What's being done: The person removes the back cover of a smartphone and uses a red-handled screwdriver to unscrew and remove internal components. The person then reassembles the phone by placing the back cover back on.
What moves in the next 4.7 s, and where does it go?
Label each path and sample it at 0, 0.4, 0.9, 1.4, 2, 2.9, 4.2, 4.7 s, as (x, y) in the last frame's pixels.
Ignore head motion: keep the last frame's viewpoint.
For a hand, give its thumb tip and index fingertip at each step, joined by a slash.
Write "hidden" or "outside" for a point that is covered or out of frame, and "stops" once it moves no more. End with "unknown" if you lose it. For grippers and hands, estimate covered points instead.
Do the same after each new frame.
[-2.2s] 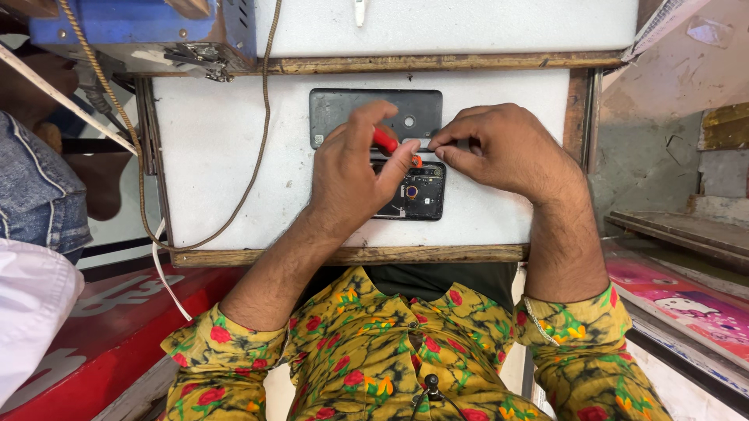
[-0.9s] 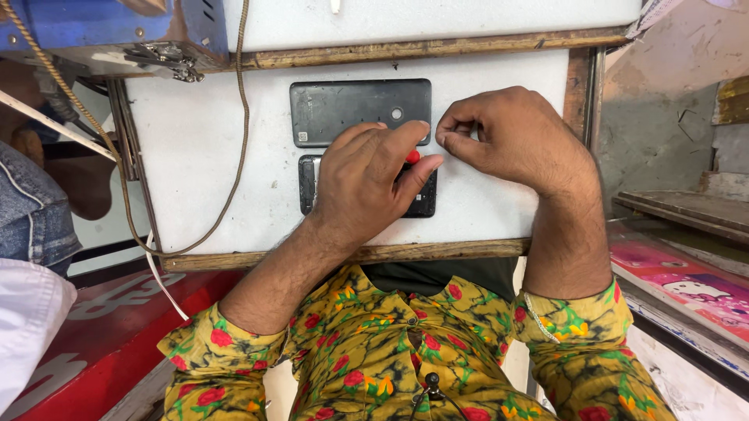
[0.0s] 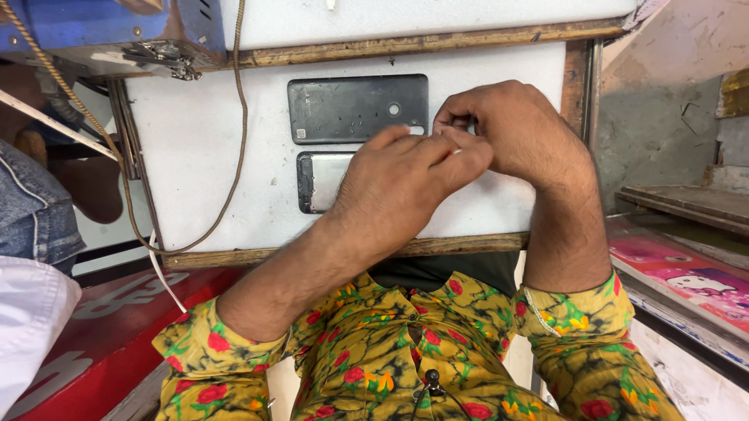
red-handled screwdriver: hidden hidden hidden hidden (380, 114) (286, 155) (226, 160) (226, 160)
smartphone: (351, 182) (351, 182) (351, 182) (351, 182) (351, 182) (351, 182) (334, 187) (294, 200)
left hand: (440, 170)/(481, 149) (450, 156)/(450, 109) (458, 153)/(447, 128) (447, 148)/(441, 108) (392, 108)/(363, 78) (296, 150)/(251, 131) (303, 189)/(284, 154) (325, 168)/(315, 142)
right hand: (456, 144)/(445, 126) (454, 152)/(445, 126) (456, 141)/(443, 124) (456, 150)/(443, 131) (436, 156)/(436, 141) (393, 112)/(410, 97) (436, 213)/(440, 165) (436, 179)/(429, 143)

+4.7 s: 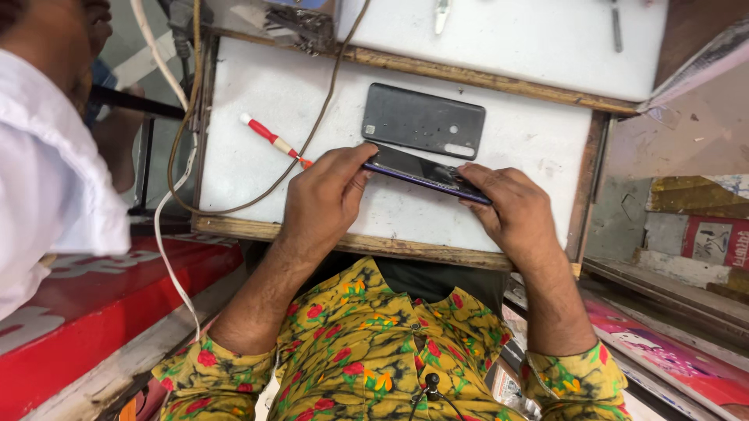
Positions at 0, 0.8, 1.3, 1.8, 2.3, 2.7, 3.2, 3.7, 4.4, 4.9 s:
smartphone: (424, 173) (390, 122) (388, 129) (385, 128) (392, 134) (390, 132) (387, 131) (382, 127) (397, 69) (393, 79)
left hand: (369, 170)/(369, 144) (415, 125)/(356, 65) (417, 134)/(357, 70) (414, 131)/(354, 73) (417, 136)/(366, 73) (417, 136)/(360, 77) (418, 137)/(356, 76) (421, 135)/(344, 74) (434, 68)/outside (428, 83)/(348, 8)
right hand: (461, 201)/(465, 170) (433, 184)/(420, 166) (431, 187)/(417, 175) (431, 185)/(415, 177) (431, 194)/(418, 182) (437, 194)/(422, 182) (435, 190)/(421, 181) (431, 182)/(427, 169) (436, 136)/(426, 127) (432, 144)/(424, 138)

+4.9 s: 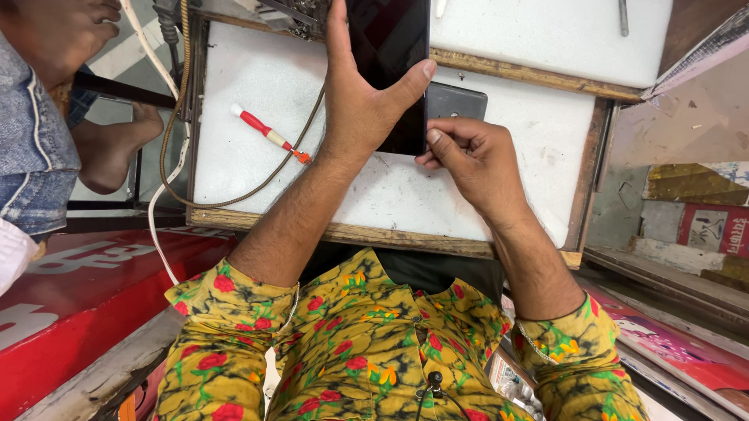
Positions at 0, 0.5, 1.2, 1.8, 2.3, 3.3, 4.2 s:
smartphone: (391, 64) (397, 50) (379, 30) (390, 75) (395, 75) (437, 134) (449, 174)
small black SIM tray: hidden hidden (428, 106) hidden hidden hidden (416, 94)
left hand: (427, 69)/outside (433, 72)/outside (417, 56)/outside (421, 83)/outside (430, 89)/outside (446, 165)/(419, 75) (438, 181)/(441, 123)
right hand: (431, 133)/(423, 126) (428, 125)/(428, 120) (443, 101)/(442, 102) (434, 156)/(423, 131) (437, 151)/(426, 127) (481, 142)/(472, 125) (521, 190)/(511, 165)

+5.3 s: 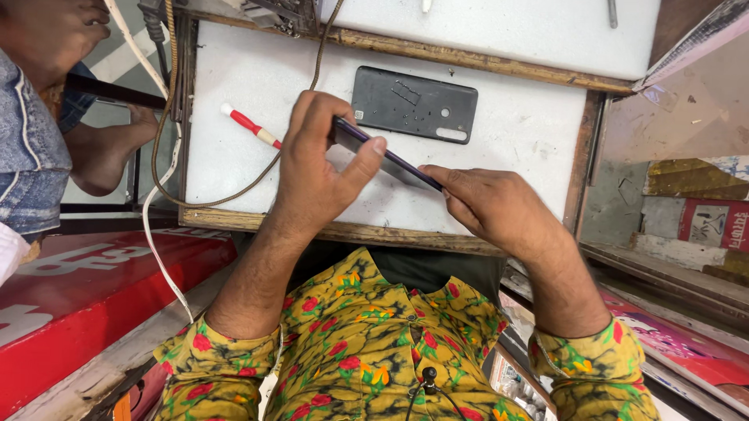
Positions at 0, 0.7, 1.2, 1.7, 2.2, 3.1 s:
smartphone: (390, 157) (400, 143) (422, 132) (434, 141) (438, 166) (417, 156)
left hand: (380, 141)/(352, 120) (410, 176)/(398, 114) (450, 172)/(369, 78) (437, 175)/(394, 94) (421, 173)/(437, 128) (395, 174)/(391, 127)
right hand: (450, 197)/(426, 170) (424, 167)/(410, 127) (464, 135)/(459, 112) (482, 149)/(469, 128) (492, 185)/(477, 150) (491, 162)/(478, 153)

